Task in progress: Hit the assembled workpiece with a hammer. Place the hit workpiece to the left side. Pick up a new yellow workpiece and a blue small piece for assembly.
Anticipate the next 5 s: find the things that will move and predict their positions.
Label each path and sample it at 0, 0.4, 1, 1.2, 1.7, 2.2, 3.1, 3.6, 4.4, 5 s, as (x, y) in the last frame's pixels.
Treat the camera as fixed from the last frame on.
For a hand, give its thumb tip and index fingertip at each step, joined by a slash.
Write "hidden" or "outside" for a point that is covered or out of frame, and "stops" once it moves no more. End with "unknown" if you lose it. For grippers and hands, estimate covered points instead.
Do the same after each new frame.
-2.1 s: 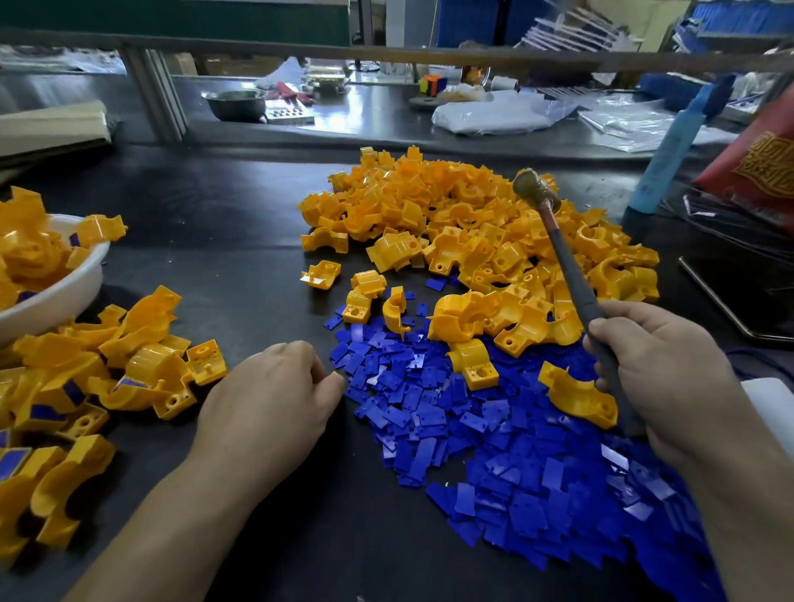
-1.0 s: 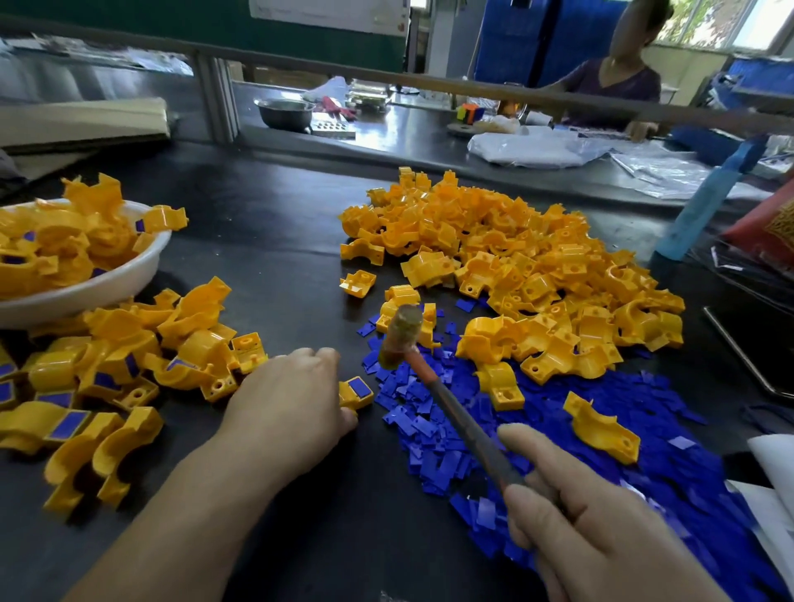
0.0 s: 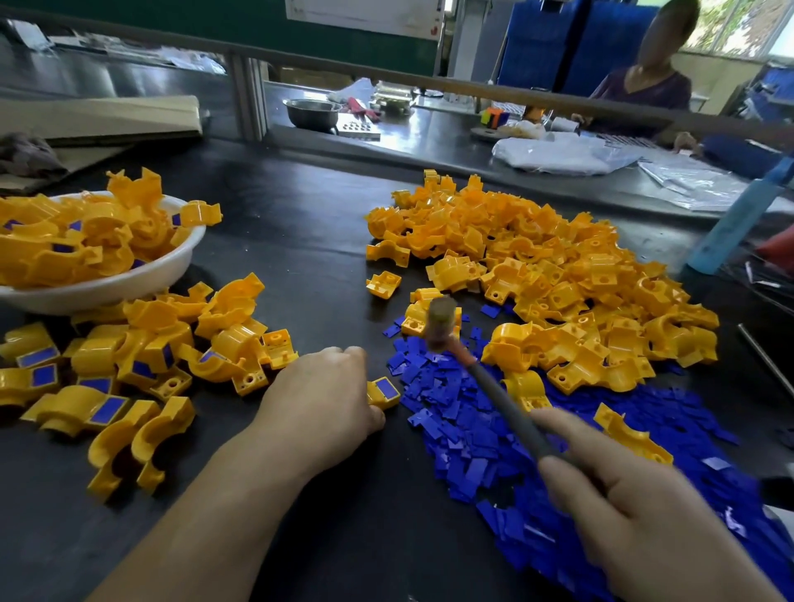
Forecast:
small hammer with gray handle: (511, 412) (620, 363) (639, 398) stops
yellow clamp with blue insert: (377, 392) (310, 269) (265, 307) stops
yellow plastic clamp: (527, 391) (527, 391) (527, 391) (521, 372) (495, 421) (460, 421) (471, 432) (445, 404) (438, 409) (487, 435)
left hand: (387, 402)/(364, 370) (316, 254)/(327, 277) (254, 266)/(318, 277) (356, 278)/(390, 298) (502, 424)/(522, 372) (469, 386)/(483, 387) (484, 392)/(490, 385) (460, 369)/(452, 364) (446, 369)/(447, 370) (500, 412)/(497, 396)
right hand: (530, 455)/(513, 421) (633, 387)/(640, 343) (512, 395)/(523, 367) (518, 374)/(528, 367) (509, 423)/(484, 404) (500, 433)/(497, 405) (540, 392)/(523, 364) (500, 423)/(505, 380) (503, 411)/(505, 415) (510, 403)/(495, 394)

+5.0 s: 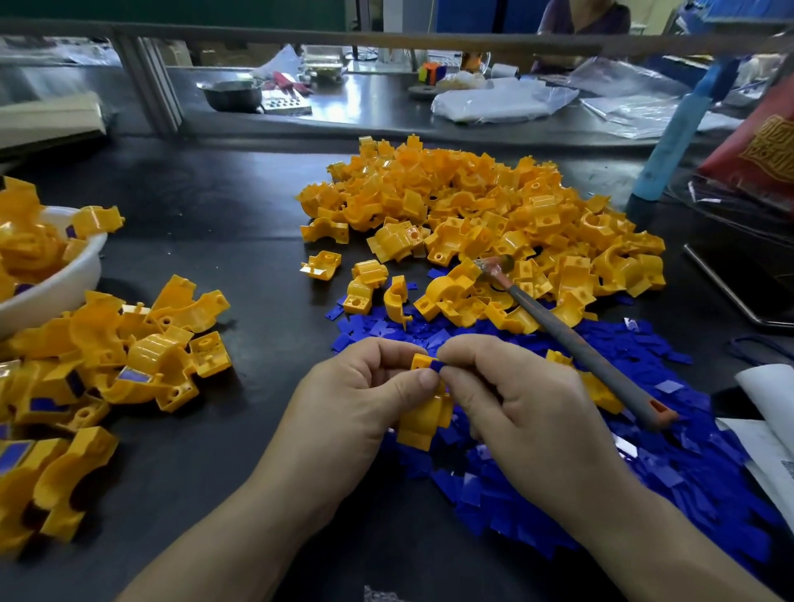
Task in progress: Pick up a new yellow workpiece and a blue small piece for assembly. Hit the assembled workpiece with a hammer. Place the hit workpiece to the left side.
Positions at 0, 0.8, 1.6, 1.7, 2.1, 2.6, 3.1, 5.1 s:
small hammer with gray handle: (576, 344) (576, 344) (576, 344) (569, 335) (569, 337) (476, 309) (427, 374) (547, 319)
yellow plastic clamp: (424, 406) (434, 410) (353, 370) (329, 367) (318, 388) (319, 360) (319, 358) hidden
small blue plastic tab: (437, 364) (436, 364) (366, 339) (343, 337) (337, 342) (331, 346) (332, 347) hidden
left hand: (433, 380)/(434, 363) (426, 372)/(443, 362) (360, 332)/(366, 328) (334, 328)/(340, 329) (334, 341)/(305, 335) (337, 367)/(306, 343) (336, 361)/(305, 339) (104, 280)/(205, 272)
right hand: (441, 369)/(425, 362) (439, 370)/(431, 366) (523, 338)/(545, 286) (547, 342)/(571, 304) (546, 342)/(558, 323) (494, 340)/(476, 332) (444, 386)/(429, 371) (510, 375)/(509, 329)

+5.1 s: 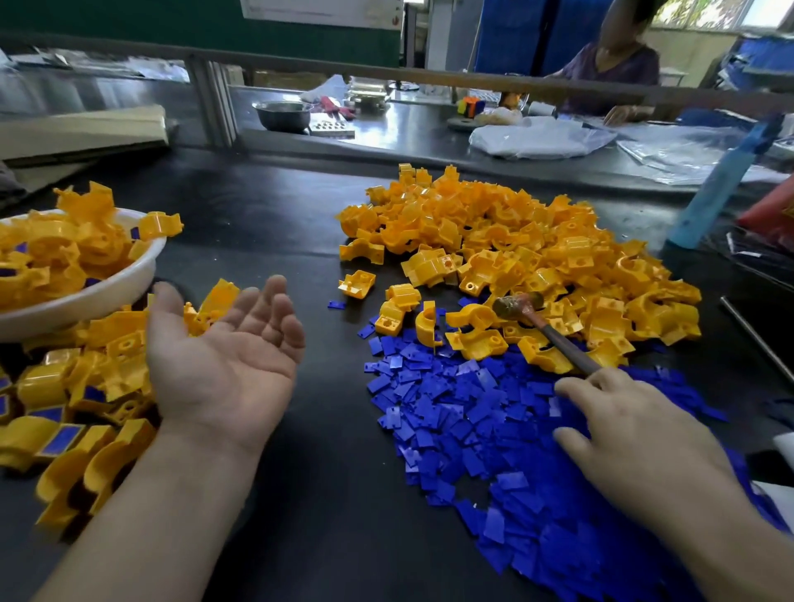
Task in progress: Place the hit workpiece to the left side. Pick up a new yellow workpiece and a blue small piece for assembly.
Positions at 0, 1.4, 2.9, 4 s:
small hammer with gray handle: (581, 360) (618, 389) stops
yellow plastic clamp: hidden (532, 399) (473, 438) (492, 444)
left hand: (171, 284)/(256, 283) (500, 440)/(497, 404) (479, 420)/(462, 386) (470, 412)/(474, 401)
right hand: (539, 412)/(540, 365) (545, 370)/(547, 341) (484, 405)/(463, 391) (496, 408)/(472, 384)

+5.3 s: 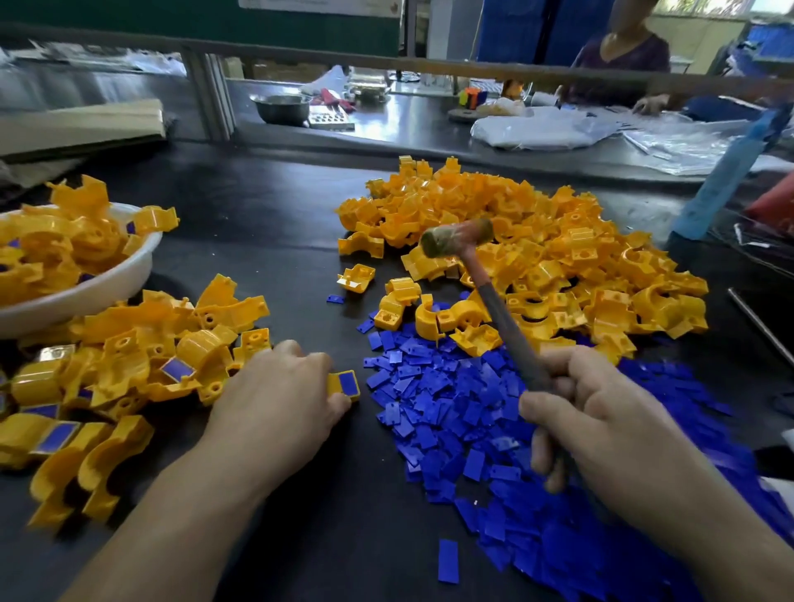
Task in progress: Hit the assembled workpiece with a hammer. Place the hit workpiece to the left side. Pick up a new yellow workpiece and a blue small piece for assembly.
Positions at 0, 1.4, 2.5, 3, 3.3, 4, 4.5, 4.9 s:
small hammer with gray handle: (521, 353) (438, 409) (595, 351) (626, 389) stops
yellow plastic clamp: (356, 278) (356, 278) (356, 278) (385, 303) (406, 321) (469, 374) (398, 391) (420, 398)
small blue plastic tab: (349, 384) (357, 370) hidden hidden hidden hidden hidden hidden
left hand: (356, 388)/(336, 355) (355, 382)/(329, 355) (142, 280)/(237, 275) (188, 277)/(270, 279) (224, 275)/(296, 286) (450, 359)/(471, 363) (400, 353)/(414, 346) (432, 388)/(425, 360)
right hand: (518, 390)/(517, 372) (430, 414)/(429, 384) (606, 364)/(621, 334) (321, 302)/(329, 246) (333, 305)/(324, 287) (481, 342)/(460, 325) (469, 419)/(487, 363) (497, 392)/(500, 400)

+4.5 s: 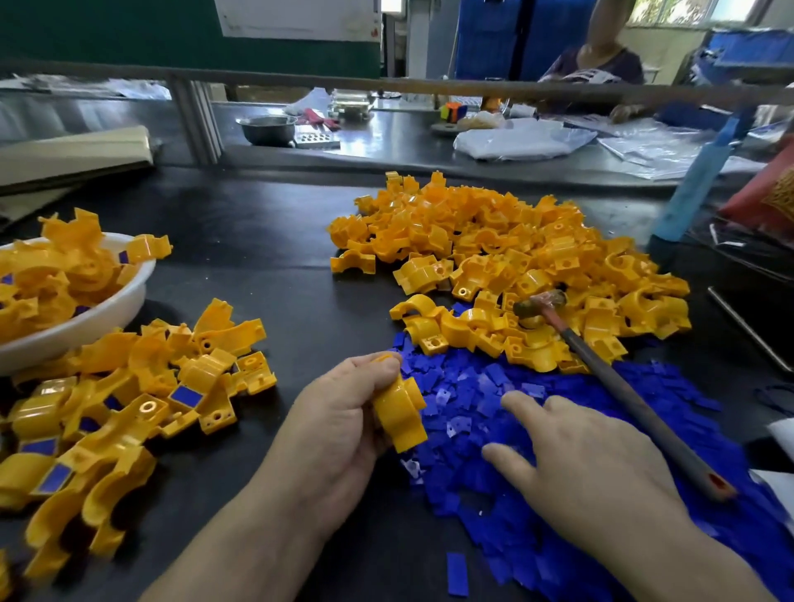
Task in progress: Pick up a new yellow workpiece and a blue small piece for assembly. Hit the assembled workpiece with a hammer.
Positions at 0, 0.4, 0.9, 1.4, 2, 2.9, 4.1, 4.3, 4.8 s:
small hammer with gray handle: (623, 392) (623, 392) (623, 392) (623, 392) (623, 392) (623, 392) (604, 336) (596, 348) (561, 362)
yellow plastic clamp: (398, 406) (420, 410) (455, 437) (457, 452) (464, 458) (452, 450) (365, 389) (343, 385) (325, 372)
small blue plastic tab: hidden hidden (489, 382) (480, 406) (473, 412) (465, 409) (374, 370) (357, 376) (332, 365)
left hand: (399, 370)/(411, 361) (432, 403)/(423, 375) (475, 437)/(454, 393) (472, 417)/(474, 401) (472, 425)/(473, 412) (459, 416)/(465, 405) (373, 389)/(360, 365) (334, 367)/(322, 345) (338, 366)/(311, 336)
right hand: (470, 430)/(483, 374) (495, 402)/(498, 410) (500, 407)/(475, 400) (494, 421)/(484, 397) (475, 412)/(462, 401) (471, 402)/(455, 391) (616, 365)/(606, 380) (607, 362)/(575, 364) (564, 369)/(535, 383)

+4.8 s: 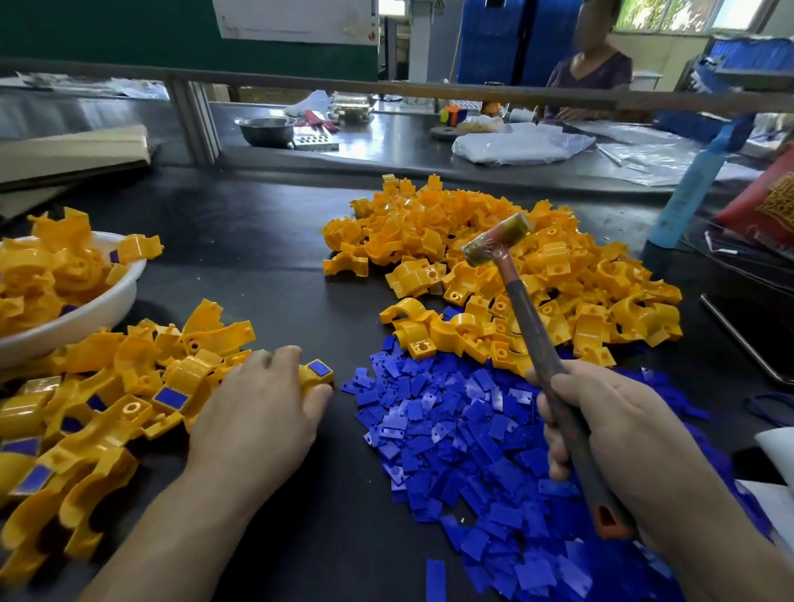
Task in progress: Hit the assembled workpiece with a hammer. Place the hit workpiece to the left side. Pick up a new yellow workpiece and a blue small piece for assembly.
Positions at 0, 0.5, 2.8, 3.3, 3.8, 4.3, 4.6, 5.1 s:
small hammer with gray handle: (548, 369) (427, 424) (539, 301) stops
yellow plastic clamp: hidden hidden hidden (436, 332) (491, 321) (507, 326) (506, 350) (479, 382)
small blue plastic tab: (319, 367) (331, 380) hidden hidden hidden hidden hidden hidden
left hand: (325, 369)/(298, 338) (325, 392)/(307, 364) (157, 300)/(231, 297) (275, 308)/(318, 323) (352, 346)/(363, 350) (373, 364)/(384, 363) (386, 372)/(396, 372) (439, 383)/(452, 386)
right hand: (548, 376)/(519, 390) (446, 437)/(431, 404) (506, 359)/(514, 326) (440, 346)/(435, 300) (502, 336)/(498, 329) (514, 342)/(525, 346) (505, 353)/(525, 308) (488, 330)/(485, 314)

